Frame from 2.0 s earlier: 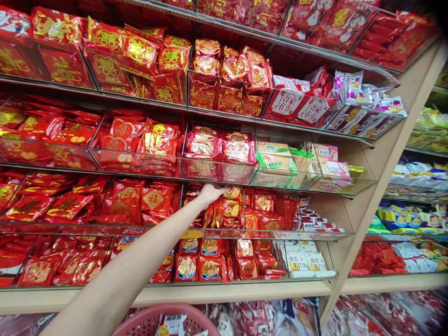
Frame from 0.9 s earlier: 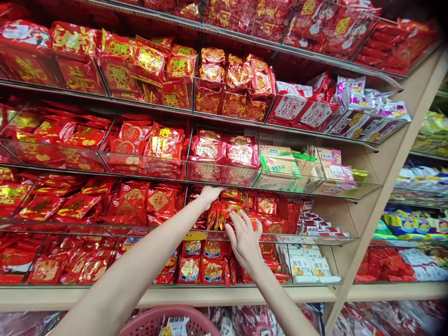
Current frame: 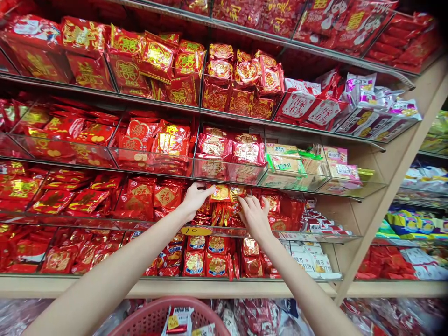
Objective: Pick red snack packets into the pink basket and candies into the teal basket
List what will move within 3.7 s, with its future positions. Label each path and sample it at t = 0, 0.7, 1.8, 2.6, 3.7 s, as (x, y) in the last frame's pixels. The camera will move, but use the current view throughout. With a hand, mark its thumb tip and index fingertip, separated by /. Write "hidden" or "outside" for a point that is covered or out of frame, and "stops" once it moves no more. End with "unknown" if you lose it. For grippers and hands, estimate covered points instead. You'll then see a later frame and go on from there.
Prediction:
red and gold biscuit packet: (220, 193) (207, 237) outside outside outside
left hand: (212, 185)/(210, 184) (199, 233)/(200, 236) outside outside outside
right hand: (244, 209)/(239, 199) (244, 206)/(248, 205) outside/(178, 335) outside outside

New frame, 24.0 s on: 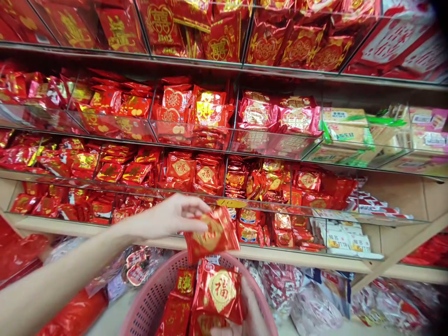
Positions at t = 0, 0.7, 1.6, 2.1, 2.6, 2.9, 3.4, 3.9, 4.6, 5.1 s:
stack of red 福 snack packets: (219, 294) (242, 334) outside outside outside outside outside outside outside outside
red 福 snack packet: (211, 234) (242, 321) hidden hidden hidden hidden hidden hidden hidden hidden
left hand: (210, 227)/(212, 219) outside/(252, 296) outside outside outside/(258, 316) outside/(239, 295) outside/(165, 278) outside/(177, 288) outside/(189, 299) outside/(203, 311)
right hand: (240, 278)/(221, 275) (244, 318)/(237, 310) outside outside outside outside outside outside outside/(253, 334) outside

